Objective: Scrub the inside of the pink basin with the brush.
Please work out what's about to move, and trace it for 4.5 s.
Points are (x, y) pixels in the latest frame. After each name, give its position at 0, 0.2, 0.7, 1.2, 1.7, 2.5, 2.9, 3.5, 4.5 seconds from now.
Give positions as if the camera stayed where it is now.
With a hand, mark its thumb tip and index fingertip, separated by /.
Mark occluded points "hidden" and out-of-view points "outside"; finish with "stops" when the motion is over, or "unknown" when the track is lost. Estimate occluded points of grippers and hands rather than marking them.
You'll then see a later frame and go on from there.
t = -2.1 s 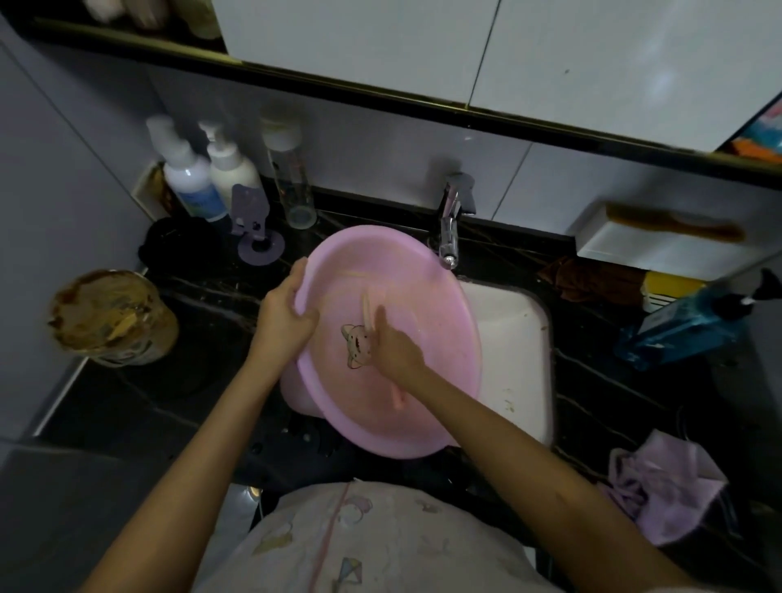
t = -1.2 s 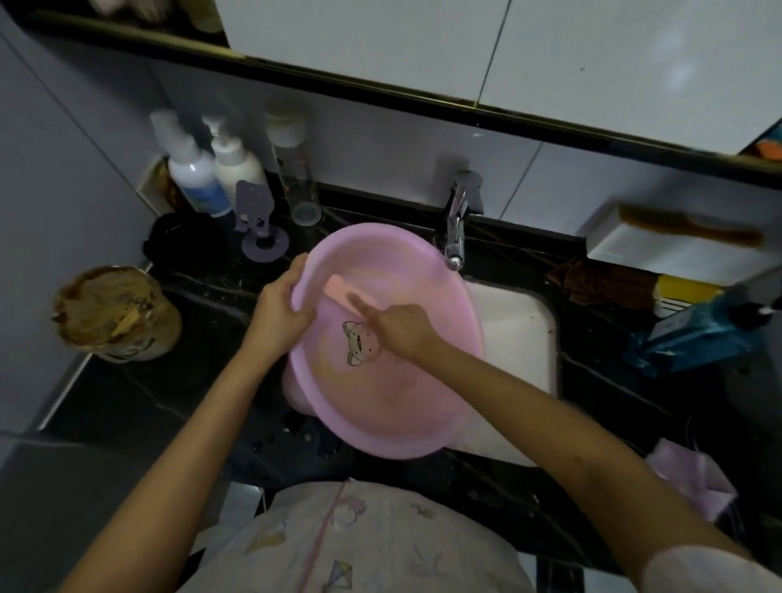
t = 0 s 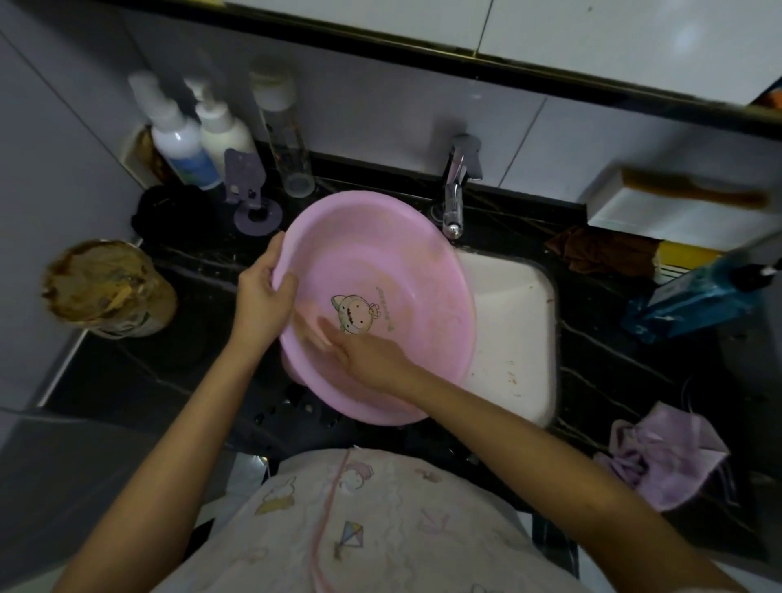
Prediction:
peach long-handled scrub brush: (336, 344) (383, 360) (363, 377) (340, 320) (363, 317) (444, 355) (453, 383) (420, 430) (461, 311)
left hand: (288, 278)/(292, 230) (286, 278)/(290, 233) (290, 277)/(295, 231) (295, 276)/(291, 232) (304, 284)/(295, 230) (293, 277)/(289, 216) (289, 278)/(278, 222) (297, 281)/(304, 230) (299, 281)/(305, 222)
right hand: (332, 352)/(322, 321) (379, 362)/(380, 329) (348, 371)/(341, 331) (338, 329)/(327, 289) (362, 324)/(346, 290) (448, 365)/(422, 348) (439, 385)/(435, 367) (392, 423)/(376, 393) (455, 295)/(465, 269)

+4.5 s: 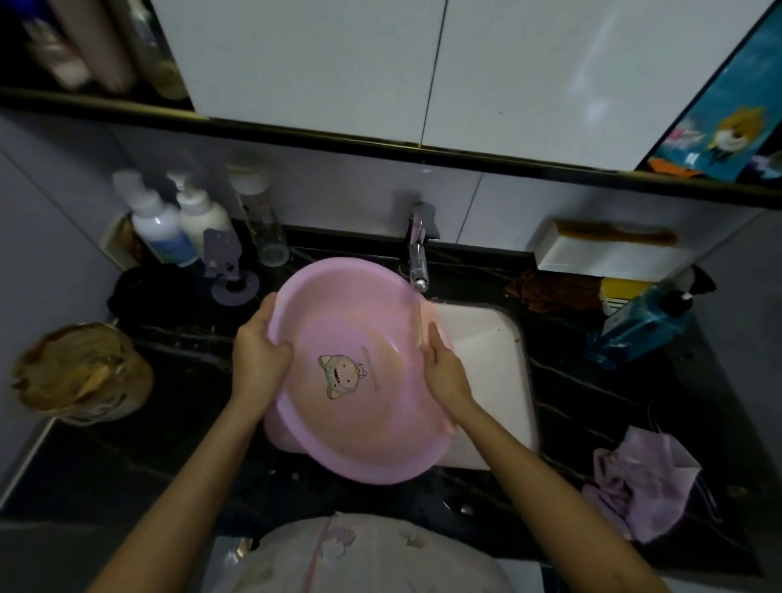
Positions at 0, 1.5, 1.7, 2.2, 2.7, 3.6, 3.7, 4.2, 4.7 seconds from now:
peach long-handled scrub brush: (436, 357) (377, 301) (349, 302) (407, 330) (293, 355) (375, 467) (399, 465) (429, 469) (400, 510)
left hand: (280, 344)/(284, 288) (279, 337)/(280, 284) (273, 342)/(275, 291) (291, 382)/(266, 341) (282, 384)/(261, 336) (274, 374)/(271, 344) (274, 377)/(271, 345) (280, 350)/(277, 331) (290, 338)/(285, 316)
right hand: (429, 343)/(436, 317) (374, 294)/(390, 262) (349, 311)/(348, 271) (406, 323)/(427, 299) (290, 365)/(276, 325) (381, 479)/(357, 433) (398, 472)/(375, 438) (403, 455)/(395, 425) (386, 506)/(384, 442)

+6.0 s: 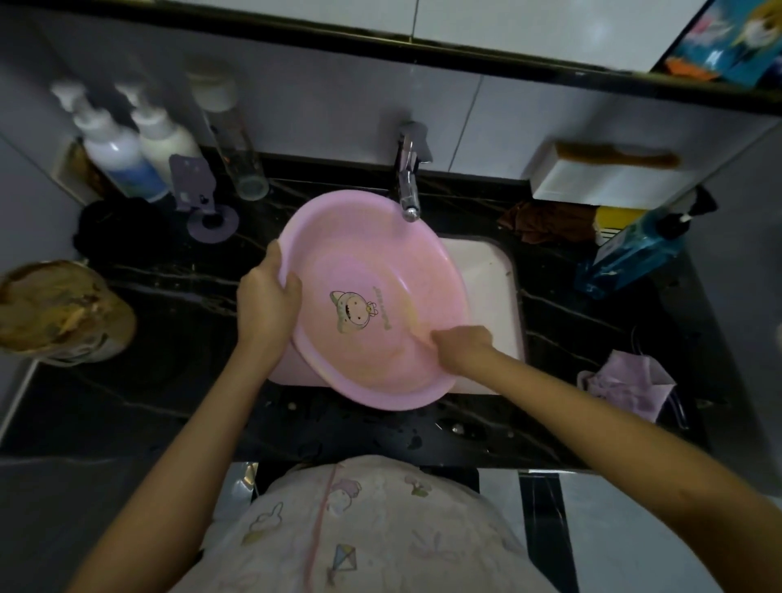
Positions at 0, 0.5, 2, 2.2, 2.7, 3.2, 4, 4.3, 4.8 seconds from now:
pink plastic basin: (373, 300) (373, 299) (356, 303) (360, 304) (407, 309) (456, 311) (406, 287) (405, 285) (407, 275)
peach long-handled scrub brush: (436, 344) (373, 375) (372, 347) (481, 346) (545, 331) (519, 286) (498, 290) (480, 289) (499, 255)
left hand: (285, 273)/(283, 236) (276, 262)/(285, 235) (272, 285)/(262, 240) (269, 293)/(240, 245) (313, 286)/(316, 289) (456, 315)/(456, 299) (381, 232)/(353, 273) (381, 227)/(354, 261) (378, 218)/(354, 255)
right hand: (446, 351)/(438, 333) (348, 364)/(356, 378) (347, 344)/(337, 351) (462, 345)/(471, 351) (520, 306)/(530, 321) (495, 257)/(500, 257) (501, 292)/(493, 258) (486, 295)/(478, 261) (494, 258)/(497, 225)

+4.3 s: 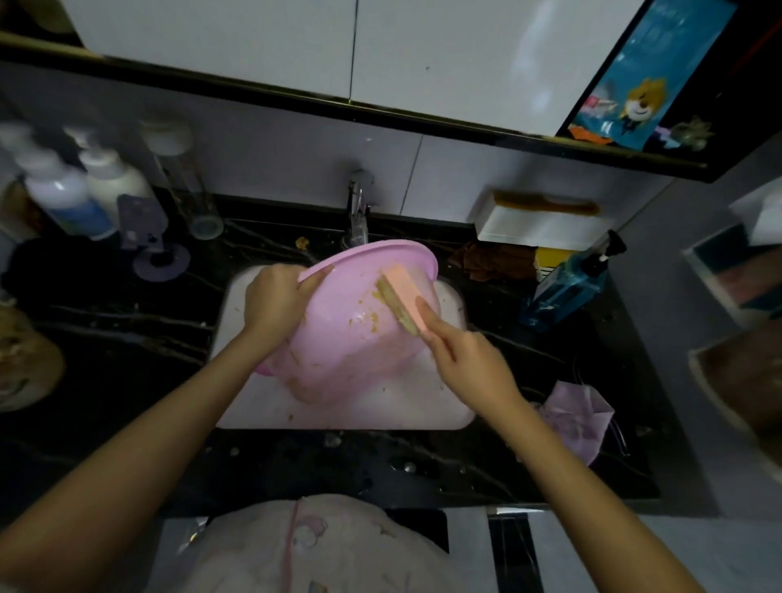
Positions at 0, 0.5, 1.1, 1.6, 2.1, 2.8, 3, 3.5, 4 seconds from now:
pink plastic basin: (351, 322) (354, 312) (350, 306) (353, 308) (353, 308) (349, 307) (353, 306) stops
peach long-handled scrub brush: (423, 324) (441, 291) (449, 302) (412, 299) (458, 311) (448, 332) (408, 323) (447, 322) (421, 308)
left hand: (327, 266)/(301, 298) (325, 257)/(301, 292) (314, 252)/(290, 289) (320, 251)/(301, 282) (324, 256)/(303, 288) (313, 247)/(290, 282) (318, 243)/(299, 276) (331, 247)/(311, 279) (327, 246)/(309, 277)
right hand: (428, 330)/(421, 298) (436, 294)/(438, 264) (450, 301)/(446, 275) (413, 301)/(406, 267) (458, 314)/(455, 288) (444, 336)/(445, 306) (408, 332)/(415, 295) (442, 326)/(451, 294) (418, 316)/(431, 279)

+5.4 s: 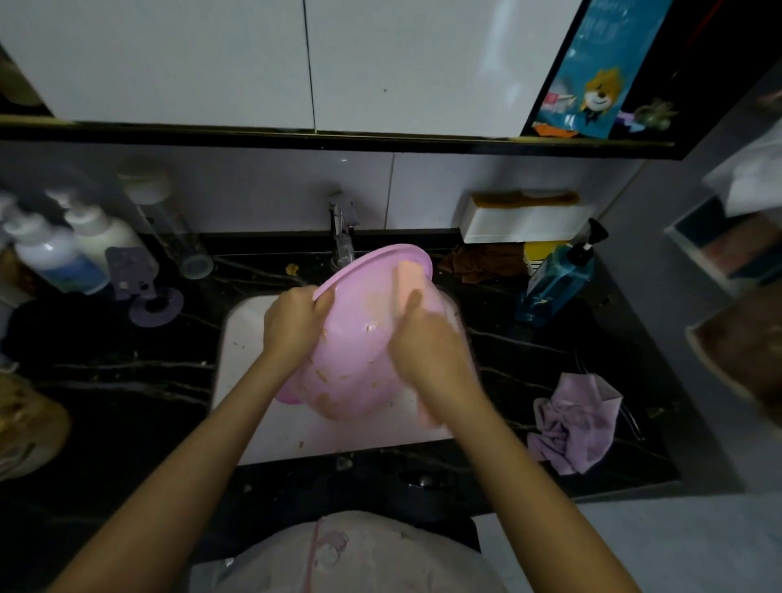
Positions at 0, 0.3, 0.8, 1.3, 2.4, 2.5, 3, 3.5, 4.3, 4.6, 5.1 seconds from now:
pink plastic basin: (360, 333) (359, 335) (358, 335) (355, 340) (351, 326) stops
peach long-handled scrub brush: (418, 331) (435, 320) (426, 314) (417, 329) (425, 323) (433, 336) (404, 351) (395, 359) (378, 329) (382, 317) (390, 306)
left hand: (326, 287)/(319, 312) (322, 289)/(319, 314) (312, 327)/(311, 327) (322, 301)/(315, 333) (322, 274)/(303, 310) (323, 276)/(302, 311) (315, 276)/(296, 309) (312, 273)/(296, 305) (322, 279)/(302, 314) (321, 275)/(301, 312) (309, 295)/(301, 293)
right hand: (408, 324)/(424, 285) (430, 314)/(443, 282) (419, 309)/(429, 277) (421, 328)/(416, 289) (421, 325)/(436, 291) (427, 328)/(446, 298) (396, 342)/(426, 306) (389, 348)/(426, 315) (379, 333)/(378, 287) (383, 328)/(380, 281) (392, 315)/(387, 265)

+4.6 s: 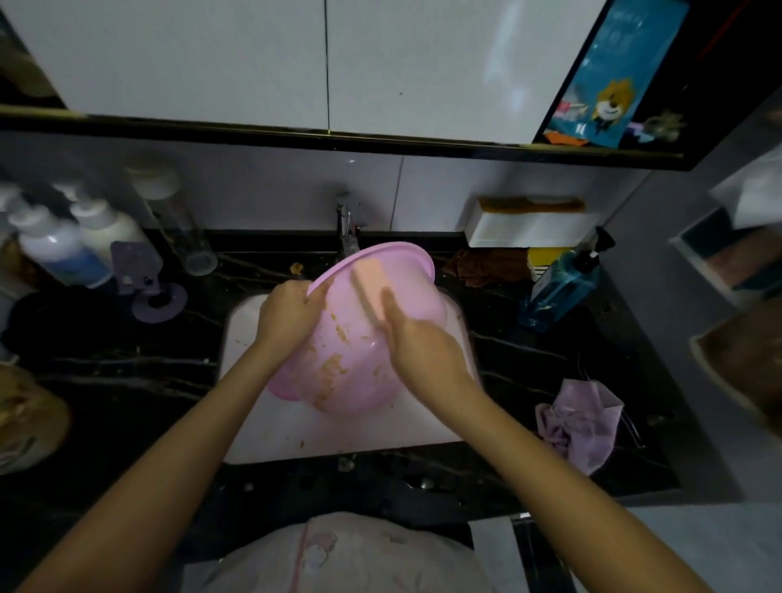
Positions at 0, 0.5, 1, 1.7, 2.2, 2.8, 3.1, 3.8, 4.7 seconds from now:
peach long-handled scrub brush: (390, 319) (398, 308) (420, 324) (434, 329) (414, 350) (394, 364) (414, 363) (432, 346) (365, 369)
left hand: (329, 275)/(308, 311) (317, 295)/(308, 293) (330, 298)/(327, 329) (350, 281)/(344, 303) (335, 273)/(326, 300) (328, 271)/(313, 303) (325, 268)/(314, 301) (314, 268)/(303, 299) (319, 270)/(304, 305)
right hand: (390, 331)/(388, 283) (400, 317)/(395, 267) (404, 305)/(413, 275) (425, 328)/(438, 291) (412, 356)/(422, 313) (383, 360)/(403, 318) (405, 350)/(434, 314) (428, 329)/(438, 304) (362, 391)/(362, 343)

